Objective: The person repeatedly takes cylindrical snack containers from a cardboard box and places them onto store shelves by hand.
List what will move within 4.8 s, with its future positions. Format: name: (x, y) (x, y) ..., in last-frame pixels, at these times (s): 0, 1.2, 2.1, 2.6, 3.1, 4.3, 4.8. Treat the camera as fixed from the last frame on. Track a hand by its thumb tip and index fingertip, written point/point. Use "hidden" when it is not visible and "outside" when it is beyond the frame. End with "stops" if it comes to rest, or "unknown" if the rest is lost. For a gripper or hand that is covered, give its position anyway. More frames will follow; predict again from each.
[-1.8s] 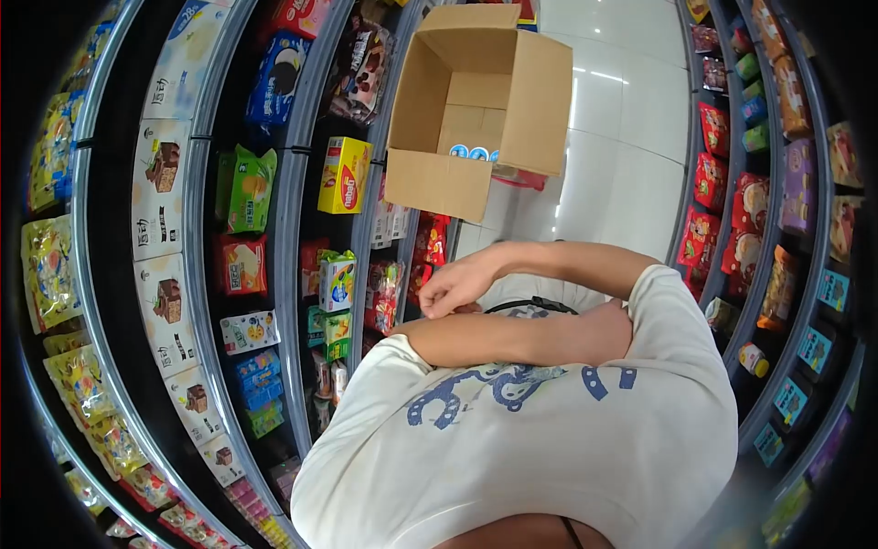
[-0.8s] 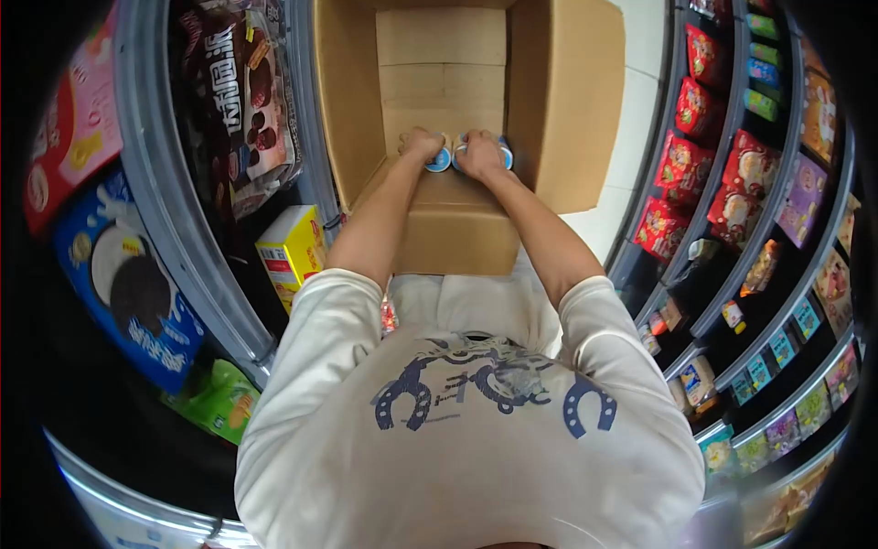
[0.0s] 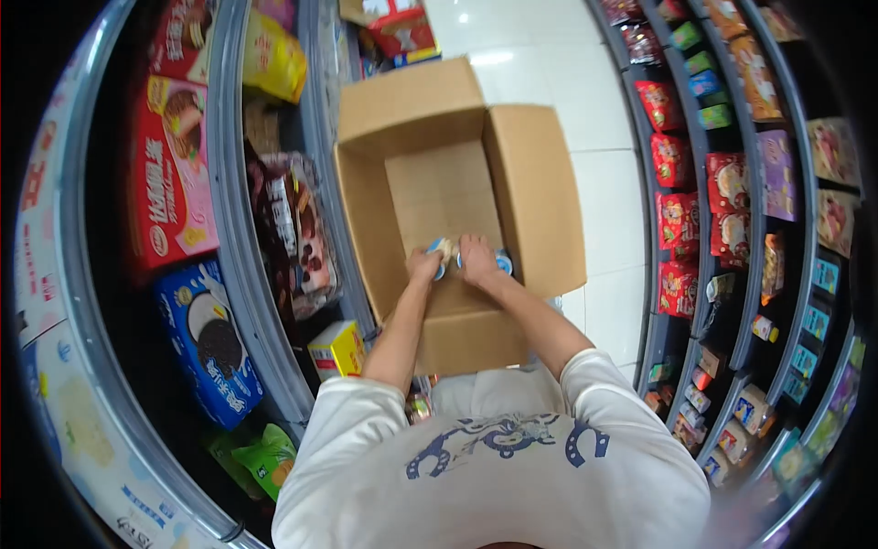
clear snack jar with blue label and lid: (439, 257) (538, 460) (571, 520) outside outside outside outside
clear snack jar with blue label and lid: (464, 259) (576, 430) (573, 505) (527, 531) (520, 547) outside outside
left hand: (440, 254)/(427, 250) (544, 466)/(512, 474) (572, 535)/(562, 537) outside outside outside outside
right hand: (462, 269)/(464, 243) (556, 426)/(537, 402) (563, 518)/(552, 507) (526, 536)/(514, 528) outside/(515, 545) outside outside

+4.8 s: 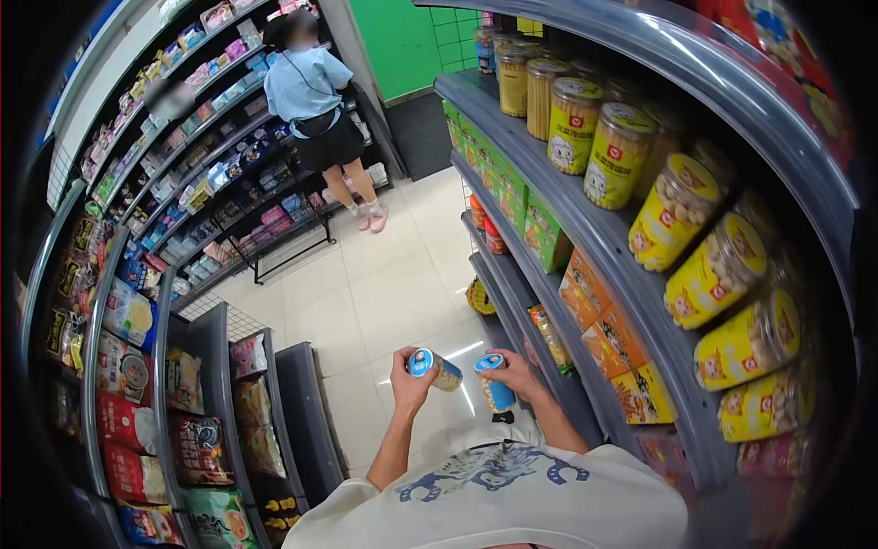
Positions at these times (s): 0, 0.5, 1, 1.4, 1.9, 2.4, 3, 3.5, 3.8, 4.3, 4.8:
clear snack jar with blue label and lid: (435, 369) (426, 250) (428, 74) (466, 61) (487, 66) stops
clear snack jar with blue label and lid: (495, 383) (491, 345) (457, 322) (455, 327) (454, 302) (456, 304) (447, 308) (442, 303) (440, 277) (415, 166) (415, 86)
left hand: (434, 366)/(416, 352) (423, 247)/(409, 223) (421, 68)/(412, 46) (466, 48)/(459, 32) (484, 50)/(482, 37) (479, 58)/(473, 39) (480, 71)/(474, 39) (477, 74)/(463, 39) (428, 191)/(438, 166) (408, 165)/(418, 139) (401, 72)/(423, 54)
right hand: (482, 374)/(487, 354) (480, 333)/(489, 316) (453, 303)/(470, 296) (454, 309)/(471, 304) (452, 285)/(471, 281) (454, 285)/(472, 282) (445, 290)/(462, 285) (438, 287)/(456, 280) (432, 265)/(456, 254) (408, 169)/(442, 155) (440, 241)/(448, 234)

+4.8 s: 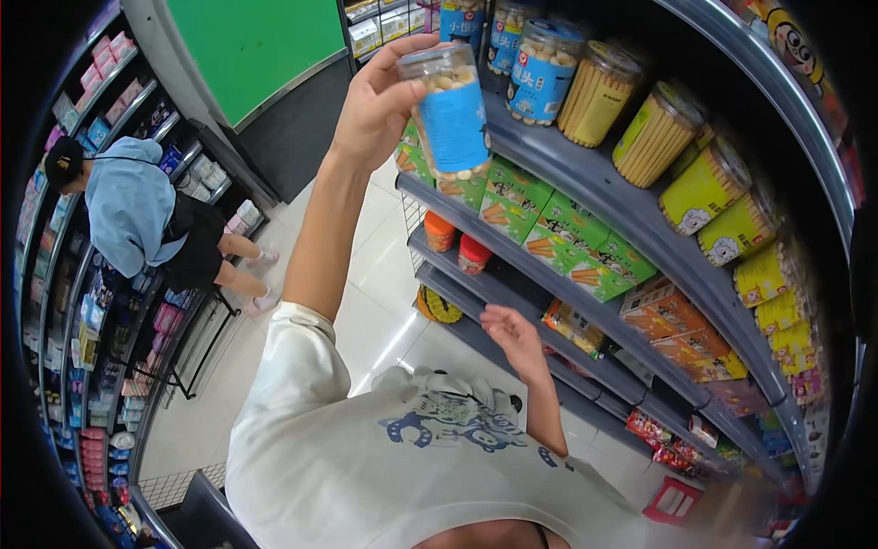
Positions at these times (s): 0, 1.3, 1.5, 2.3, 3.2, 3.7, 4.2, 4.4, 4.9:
clear snack jar with blue label and lid: (449, 113) (487, 47) (491, 48) (490, 47) (488, 52) (488, 52) hidden hidden hidden
left hand: (424, 85)/(433, 39) (496, 45)/outside (495, 40)/outside (497, 38)/outside (360, 425)/(356, 430) (527, 411)/(527, 404) (563, 501)/(567, 491) (563, 491)/(561, 484) (597, 522)/(596, 518)
right hand: (491, 327)/(488, 310) (508, 339)/(507, 325) (510, 339)/(509, 325) (508, 346)/(506, 332) (540, 410)/(540, 402) (567, 536)/(573, 532) outside outside outside

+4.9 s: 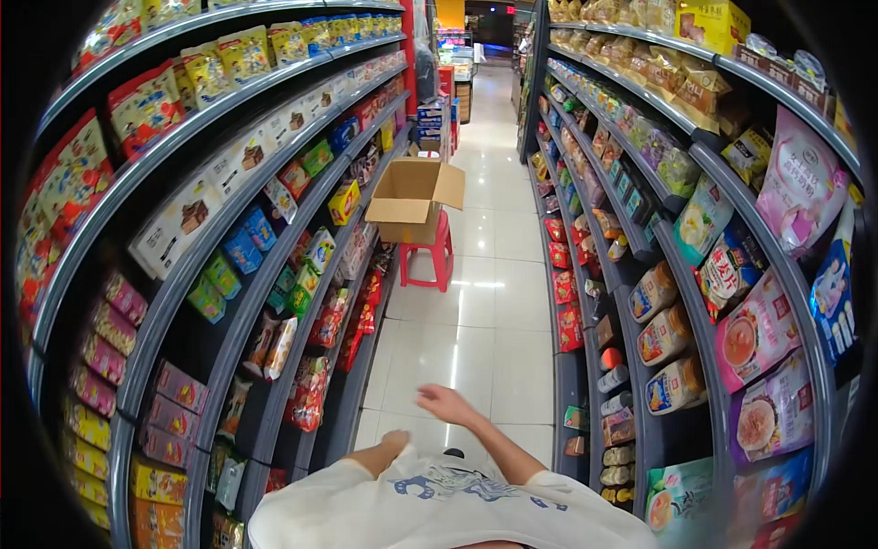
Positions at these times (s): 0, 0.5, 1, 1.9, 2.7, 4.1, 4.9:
clear snack jar with blue label and lid: hidden hidden hidden hidden (429, 194) (424, 234) (422, 189)
left hand: (405, 443)/(404, 441) (503, 441)/(508, 434) (478, 357)/(479, 351) (405, 276)/(402, 281) (432, 215)/(429, 216) (428, 231)/(427, 234) (420, 189)/(412, 191)
right hand: (417, 400)/(420, 391) (396, 346)/(396, 375) (466, 302)/(463, 306) (474, 262)/(481, 263) (482, 223)/(485, 228) (489, 247)/(491, 255) (498, 215)/(500, 220)

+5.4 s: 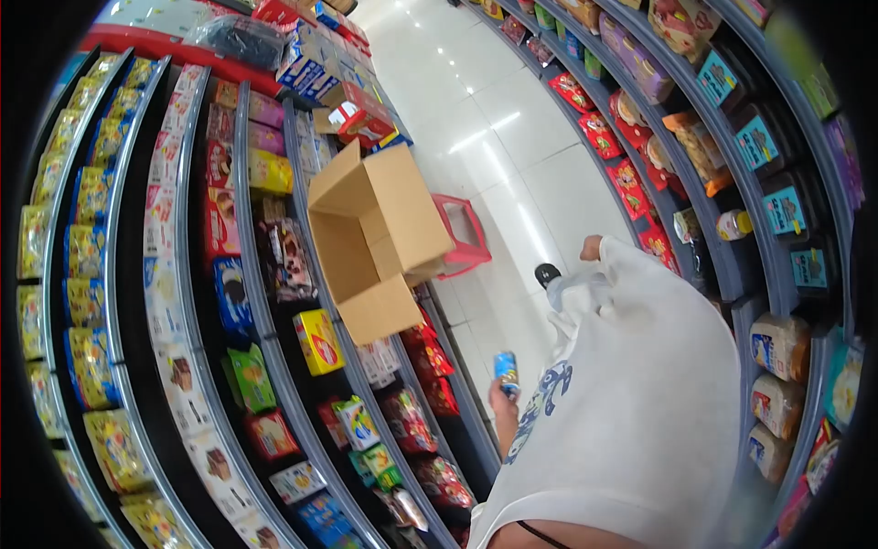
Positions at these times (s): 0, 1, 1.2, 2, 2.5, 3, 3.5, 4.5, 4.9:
clear snack jar with blue label and lid: (506, 373) (553, 467) (560, 490) (658, 476) outside outside outside hidden outside
left hand: (497, 377)/(501, 376) (564, 464)/(563, 464) (563, 493)/(562, 494) (651, 485)/(662, 476) outside outside outside unknown
right hand: (580, 256)/(588, 254) (535, 379)/(544, 378) (523, 403)/(532, 400) (541, 515)/(542, 510) outside outside outside outside outside

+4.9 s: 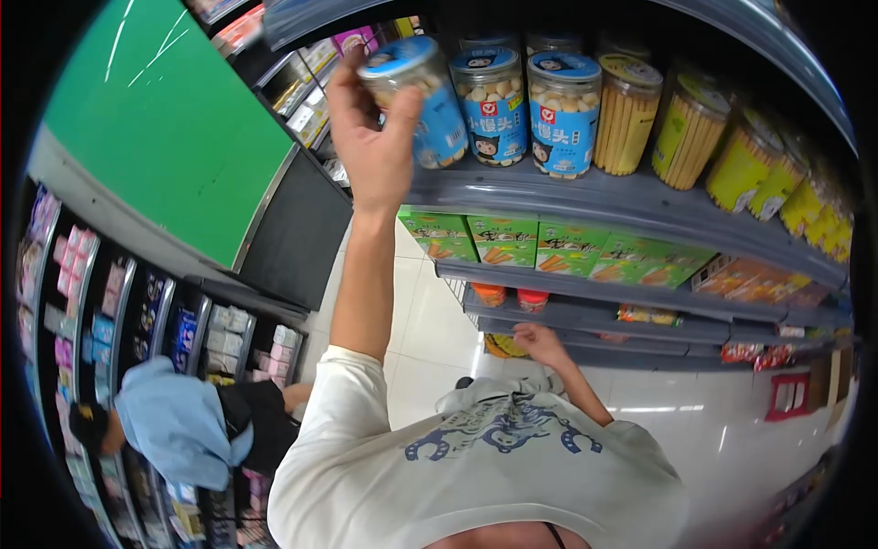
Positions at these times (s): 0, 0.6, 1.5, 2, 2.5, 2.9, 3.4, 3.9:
clear snack jar with blue label and lid: (492, 107) (492, 107) (492, 107) (487, 101) (464, 124) (483, 260) (521, 443) (594, 496)
clear snack jar with blue label and lid: (417, 103) (428, 113) (409, 103) (405, 111) (378, 148) (391, 289) (482, 444) (578, 488)
left hand: (416, 88)/(361, 52) (439, 134)/(390, 80) (428, 135)/(363, 75) (427, 142)/(361, 82) (426, 170)/(343, 112) (452, 288)/(343, 249) (495, 453)/(478, 426) (584, 501)/(584, 469)
right hand: (517, 341)/(517, 331) (493, 329)/(497, 314) (490, 316)/(485, 288) (468, 111)/(479, 53) (452, 156)/(439, 115) (469, 293)/(510, 227) (508, 455)/(528, 414) (593, 504)/(615, 473)

